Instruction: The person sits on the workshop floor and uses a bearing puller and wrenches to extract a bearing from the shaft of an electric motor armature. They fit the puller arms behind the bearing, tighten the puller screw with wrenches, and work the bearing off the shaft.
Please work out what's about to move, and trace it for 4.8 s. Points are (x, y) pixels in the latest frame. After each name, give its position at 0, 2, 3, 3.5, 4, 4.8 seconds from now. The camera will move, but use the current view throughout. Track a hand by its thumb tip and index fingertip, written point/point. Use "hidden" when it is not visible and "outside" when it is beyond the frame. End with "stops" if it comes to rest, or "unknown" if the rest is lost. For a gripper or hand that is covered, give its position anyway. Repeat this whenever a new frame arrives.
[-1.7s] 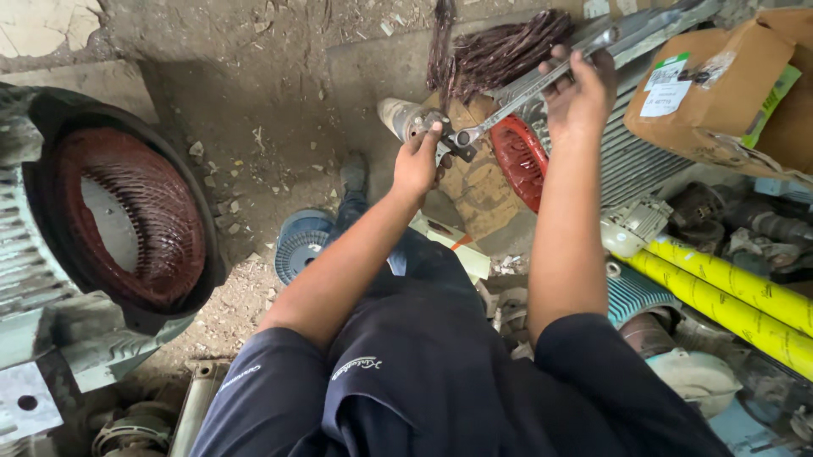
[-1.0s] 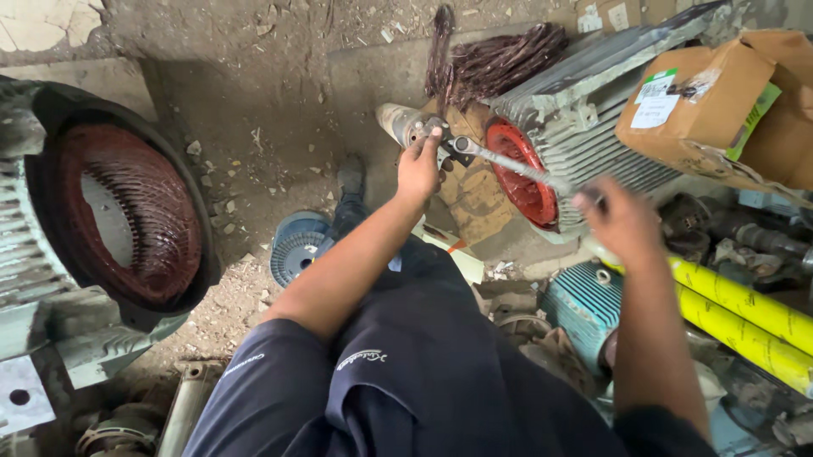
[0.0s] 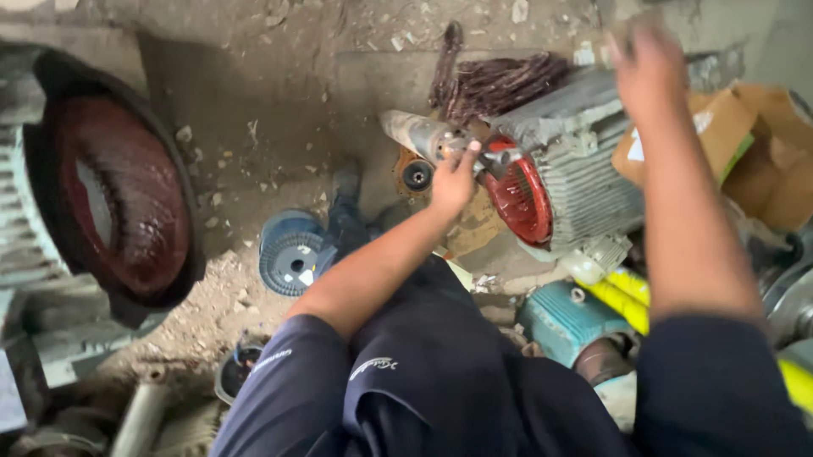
long ring wrench: (565, 112) (549, 102) (537, 97) (582, 141) (593, 146) (574, 191)
left hand: (476, 144)/(477, 156) (500, 158)/(499, 176) (479, 144)/(489, 161) (478, 145)/(489, 162) (478, 144)/(488, 157) (474, 143)/(480, 152)
right hand: (605, 40)/(623, 37) (549, 45)/(558, 41) (534, 159)/(548, 98) (520, 177)/(571, 137) (529, 170)/(559, 152) (516, 177)/(545, 166)

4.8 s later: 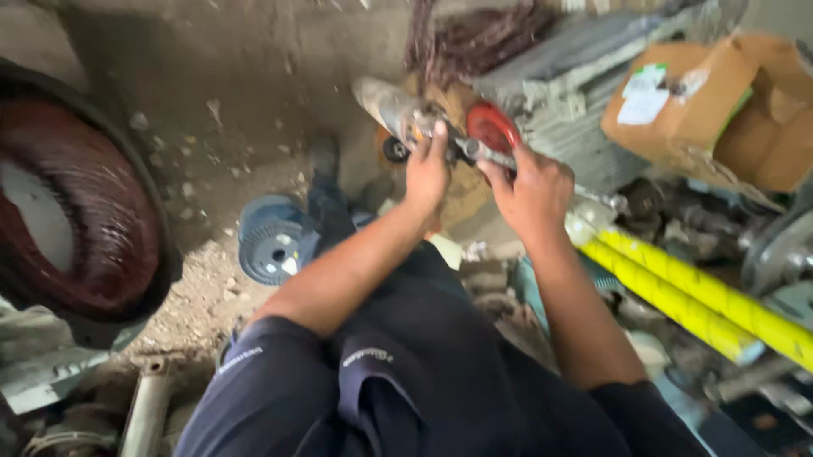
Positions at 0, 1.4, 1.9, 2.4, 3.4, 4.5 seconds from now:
long ring wrench: (542, 176) (539, 164) (546, 162) (550, 169) (551, 176) (509, 210)
left hand: (438, 125)/(448, 131) (443, 156)/(454, 159) (443, 124)/(453, 157) (449, 122)/(452, 157) (451, 133)/(455, 169) (450, 141)/(458, 176)
right hand: (482, 164)/(513, 149) (478, 154)/(506, 151) (484, 149)/(512, 146) (486, 149)/(515, 144) (541, 178)/(572, 184) (520, 224)/(520, 247)

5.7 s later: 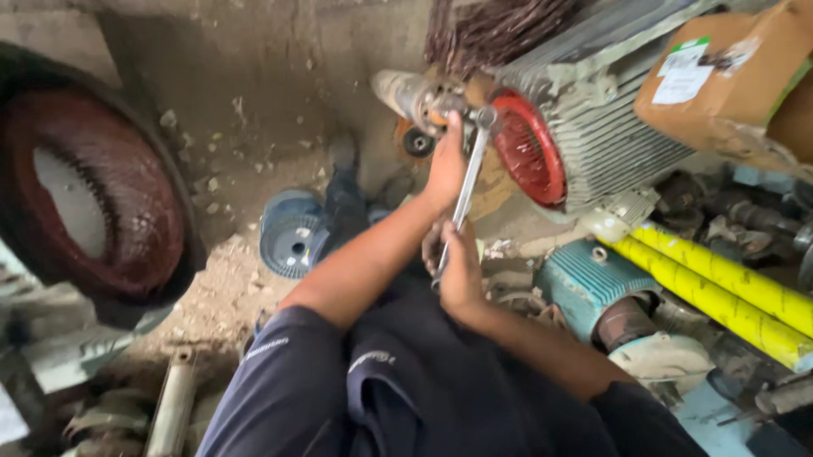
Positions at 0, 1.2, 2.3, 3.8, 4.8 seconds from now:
long ring wrench: (465, 194) (470, 201) (457, 197) (455, 196) (442, 199)
left hand: (452, 118)/(479, 148) (446, 111)/(474, 139) (433, 112)/(458, 147) (435, 108)/(458, 152) (438, 115)/(454, 159)
right hand: (447, 224)/(438, 223) (435, 290)/(452, 279) (423, 295)/(442, 277) (414, 293)/(435, 276) (377, 280)/(397, 271)

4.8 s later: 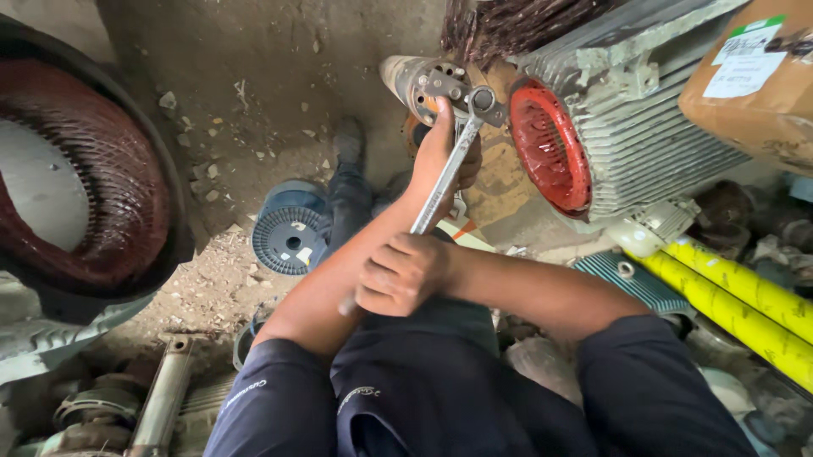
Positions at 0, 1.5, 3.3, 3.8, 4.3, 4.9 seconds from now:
long ring wrench: (434, 198) (382, 63) hidden (492, 6) outside (551, 11)
metal bearing puller: (469, 100) (486, 102) (465, 112) (478, 116) stops
left hand: (440, 98)/(457, 151) (487, 105)/(498, 133) (462, 125)/(470, 158) (477, 130)/(490, 158) (483, 129)/(499, 150) (473, 123)/(490, 157)
right hand: (350, 291)/(375, 282) (227, 27)/(252, 16) unknown

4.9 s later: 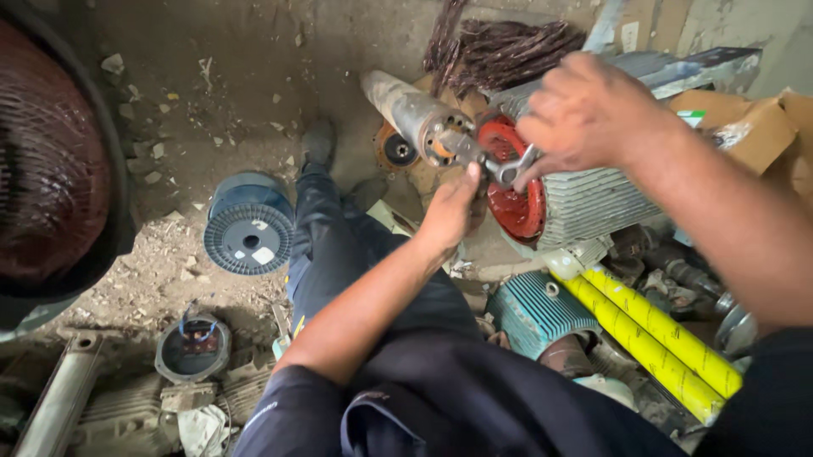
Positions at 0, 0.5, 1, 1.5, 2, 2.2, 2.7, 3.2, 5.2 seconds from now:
long ring wrench: (565, 95) (584, 172) (563, 166) (523, 235) (483, 248) (441, 256) (520, 187) (578, 137) hidden
metal bearing puller: (478, 156) (462, 148) (465, 139) (474, 151) (475, 144) (475, 144) (473, 153) (471, 162) (476, 146)
left hand: (472, 165)/(481, 197) (451, 147)/(460, 181) (453, 134)/(461, 166) (467, 149)/(474, 182) (476, 153)/(488, 186) (475, 157)/(490, 186) (475, 161)/(482, 191) (470, 173)/(473, 200) (476, 153)/(494, 177)
right hand: (524, 182)/(556, 127) (512, 183)/(549, 171) (557, 175)/(589, 179) (503, 307)/(519, 254) (419, 381)/(432, 313) (328, 374)/(345, 348) unknown

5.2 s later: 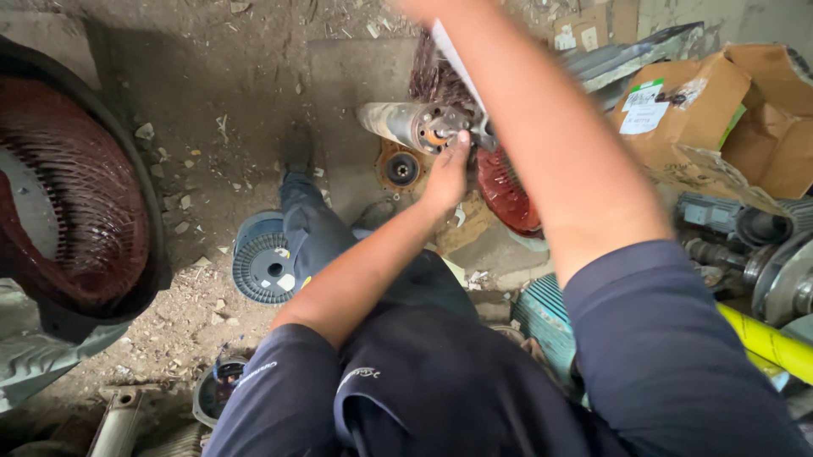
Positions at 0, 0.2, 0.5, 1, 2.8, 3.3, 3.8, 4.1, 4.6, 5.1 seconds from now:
long ring wrench: hidden hidden (525, 195) hidden (479, 50) (505, 108) (528, 158) (484, 175) (461, 198) (557, 136)
small open-end wrench: (460, 211) (462, 215) hidden hidden (430, 182) (441, 147) (419, 130) (420, 119) (420, 111) (385, 139)
metal bearing puller: (464, 128) (469, 132) (471, 127) (478, 124) (461, 131) (458, 130) (449, 120) (450, 122) (448, 114) (446, 125)
left hand: (464, 134)/(485, 154) (464, 137)/(486, 152) (473, 136)/(488, 154) (482, 135)/(494, 151) (451, 145)/(453, 142) (462, 138)/(463, 140) (452, 120)/(449, 117) (452, 105)/(449, 106) (449, 101)/(447, 100) (434, 120)/(417, 111)

